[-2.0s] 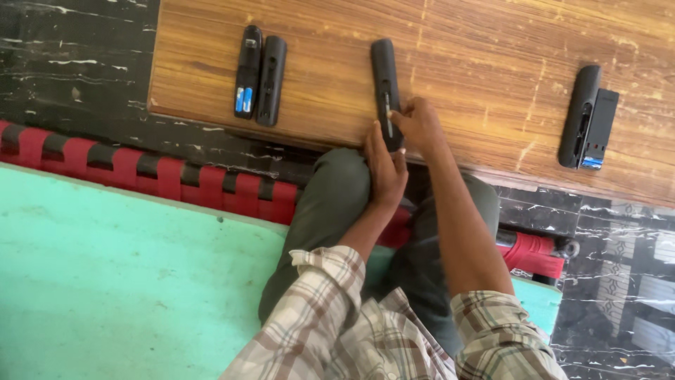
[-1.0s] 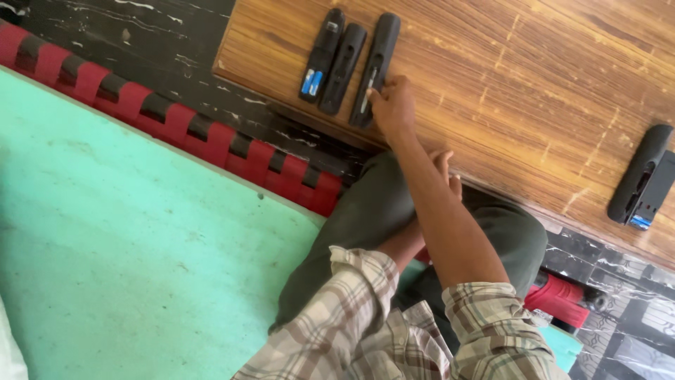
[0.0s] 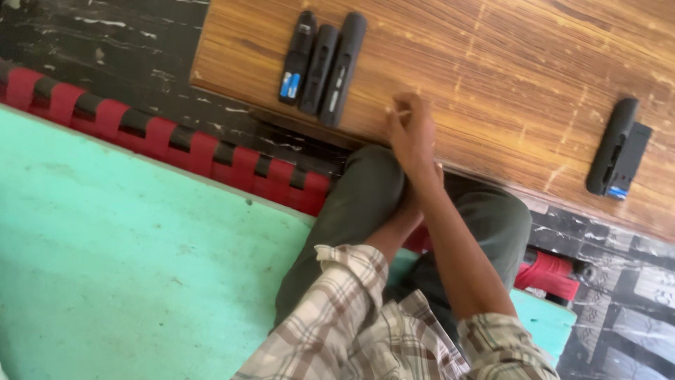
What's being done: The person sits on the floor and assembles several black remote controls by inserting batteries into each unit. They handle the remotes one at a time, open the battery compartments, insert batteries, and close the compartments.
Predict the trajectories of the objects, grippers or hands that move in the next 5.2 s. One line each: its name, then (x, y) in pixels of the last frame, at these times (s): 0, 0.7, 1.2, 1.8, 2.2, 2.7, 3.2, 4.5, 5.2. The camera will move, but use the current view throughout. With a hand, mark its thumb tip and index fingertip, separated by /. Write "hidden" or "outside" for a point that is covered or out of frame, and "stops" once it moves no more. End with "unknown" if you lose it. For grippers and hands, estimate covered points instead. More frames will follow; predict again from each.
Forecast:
flat rectangular black remote: (630, 161) (630, 161) (630, 161) (630, 161) (606, 163) (593, 164) (602, 169) (453, 153) (447, 149)
small blue battery: (618, 190) (618, 190) (618, 190) (618, 190) (602, 183) hidden hidden (461, 191) (458, 190)
small blue battery: (616, 195) (616, 195) (616, 195) (616, 195) (600, 187) hidden hidden (463, 197) (457, 195)
left hand: (440, 154)/(436, 142) (448, 168)/(441, 169) (454, 169)/(447, 175) (450, 174)/(454, 173) (454, 179)/(456, 178) (457, 182)/(458, 181) (455, 183)/(455, 182) (436, 143)/(462, 159) (428, 141)/(452, 166)
right hand: (390, 111)/(397, 100) (458, 172)/(464, 166) (469, 171)/(472, 169) (585, 184)/(598, 181) (586, 183)/(603, 188) (576, 185)/(593, 185) (599, 182)/(593, 180) (454, 192)/(466, 180) (441, 196)/(463, 186)

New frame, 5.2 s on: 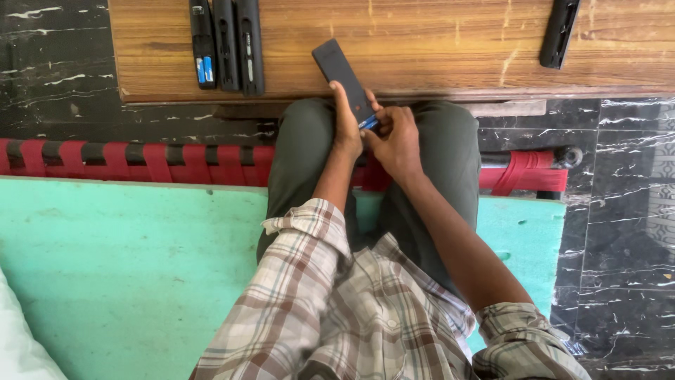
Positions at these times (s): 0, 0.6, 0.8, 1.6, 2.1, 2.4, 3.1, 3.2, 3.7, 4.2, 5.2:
flat rectangular black remote: (345, 84) (343, 84) (344, 84) (356, 88) stops
small blue battery: (368, 121) (368, 122) (370, 121) (391, 112) hidden hidden hidden hidden (401, 72) stops
left hand: (327, 84)/(369, 100) (326, 86)/(368, 102) (327, 85)/(369, 100) (339, 83)/(378, 98) (337, 84)/(375, 102) (338, 85)/(376, 104) (340, 83)/(378, 104) (340, 84)/(378, 104) (338, 85)/(378, 103) (338, 87)/(377, 107) (344, 87)/(380, 107)
right hand: (364, 133)/(381, 116) (364, 135)/(381, 117) (365, 132)/(382, 116) (402, 101)/(398, 92) (400, 48)/(411, 43) (394, 61)/(404, 55) (397, 66)/(409, 61) (397, 65)/(410, 61) (388, 96)/(395, 92) (373, 137)/(372, 119) (378, 142)/(376, 127)

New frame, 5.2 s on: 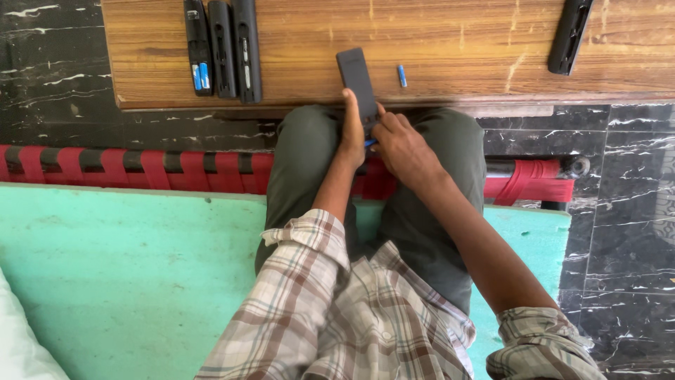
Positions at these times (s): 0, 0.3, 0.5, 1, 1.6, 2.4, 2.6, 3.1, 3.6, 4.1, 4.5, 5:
flat rectangular black remote: (359, 93) (359, 93) (355, 92) (356, 95) (359, 99) (359, 98) (359, 99) (360, 98) (362, 98) (366, 96) (373, 88) (293, 62)
small blue battery: (370, 142) (371, 144) (370, 140) (403, 92) (440, 60) (414, 79) (416, 80) (418, 79) stops
left hand: (342, 92)/(379, 111) (344, 92)/(380, 112) (336, 92)/(378, 110) (337, 92)/(379, 111) (339, 94)/(378, 110) (338, 93)/(378, 110) (338, 94)/(378, 109) (339, 94)/(378, 107) (339, 94)/(380, 109) (340, 94)/(384, 102) (339, 103)/(391, 114) (352, 108)/(380, 116)
right hand: (377, 149)/(375, 134) (379, 147)/(377, 136) (375, 146)/(380, 134) (398, 101)/(400, 90) (428, 69)/(437, 60) (414, 71)/(425, 68) (416, 70)/(427, 68) (420, 68)/(431, 69) (423, 65)/(434, 68) (378, 97)/(381, 84) (375, 90)/(377, 76) (289, 60)/(297, 41)

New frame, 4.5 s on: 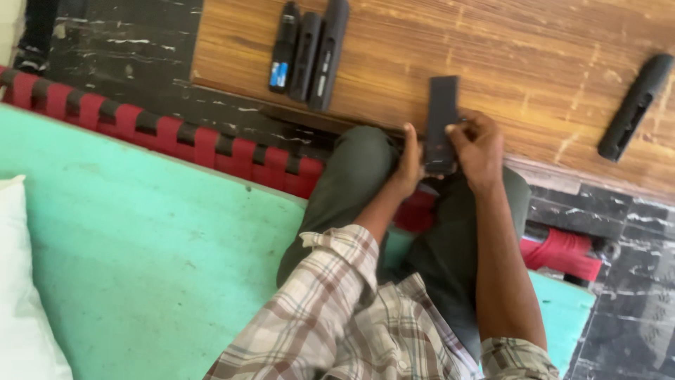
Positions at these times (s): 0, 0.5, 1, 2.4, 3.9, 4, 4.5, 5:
flat rectangular black remote: (442, 123) (370, 79) (345, 70) (320, 62) stops
long rounded black remote: (635, 107) (635, 107) (635, 107) (635, 107) (575, 105) (550, 105) (423, 124) (425, 127)
left hand: (406, 128)/(450, 151) (407, 135)/(430, 149) (419, 130)/(429, 146) (411, 133)/(432, 159) (428, 130)/(445, 157) (425, 129)/(446, 153) (419, 128)/(428, 127) (423, 133)/(428, 134)
right hand: (450, 127)/(454, 115) (374, 78)/(386, 63) (348, 77)/(359, 66) (420, 97)/(425, 86) (537, 135)/(547, 141) (518, 137)/(520, 143) (425, 161)/(433, 151) (421, 171)/(436, 145)

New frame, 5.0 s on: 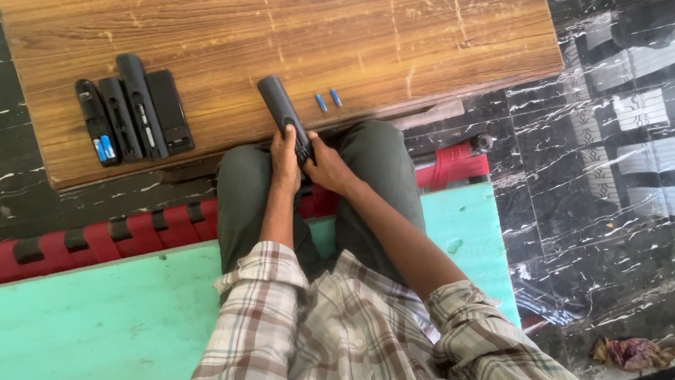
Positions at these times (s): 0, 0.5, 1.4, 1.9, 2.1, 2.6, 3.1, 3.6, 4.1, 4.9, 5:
long rounded black remote: (287, 120) (283, 122) (286, 121) (293, 127) (293, 127) (289, 127) (290, 129) (292, 129) (297, 136) (305, 128) (305, 129)
small blue battery: (335, 97) (335, 97) (335, 97) (335, 97) (335, 97) (335, 97) (333, 94) (326, 84) (404, 277) (386, 125) (358, 118)
right hand: (308, 159)/(309, 131) (306, 157)/(309, 137) (304, 151)/(308, 138) (304, 141)/(311, 152) (302, 137)/(310, 152) (304, 150)/(309, 150) (332, 99)/(332, 73) (325, 91)/(323, 78) (356, 269)/(374, 269) (384, 134)/(391, 106) (350, 114)/(355, 101)

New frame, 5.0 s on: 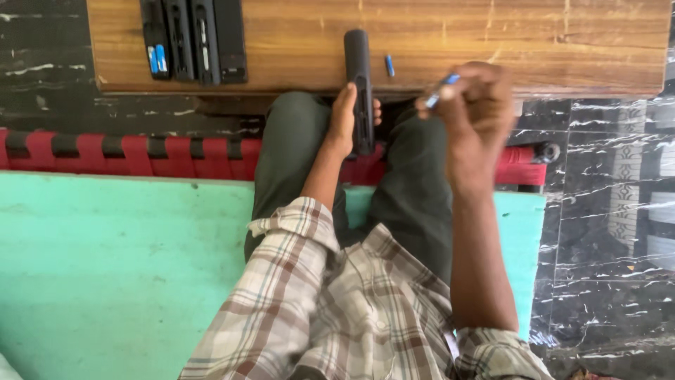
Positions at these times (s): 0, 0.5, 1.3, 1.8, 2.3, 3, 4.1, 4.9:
long rounded black remote: (360, 92) (364, 92) (368, 94) (366, 97) (359, 93) (356, 93) (357, 95) (366, 106)
small blue battery: (442, 91) (372, 123) hidden hidden (362, 131) (361, 129) (360, 131) (368, 140)
right hand: (442, 84)/(455, 69) (375, 120)/(379, 114) (365, 132)/(369, 122) (369, 130)/(367, 127) (384, 82)/(392, 62) (385, 69)/(388, 60) (414, 121)/(406, 113) (381, 251)/(376, 244)

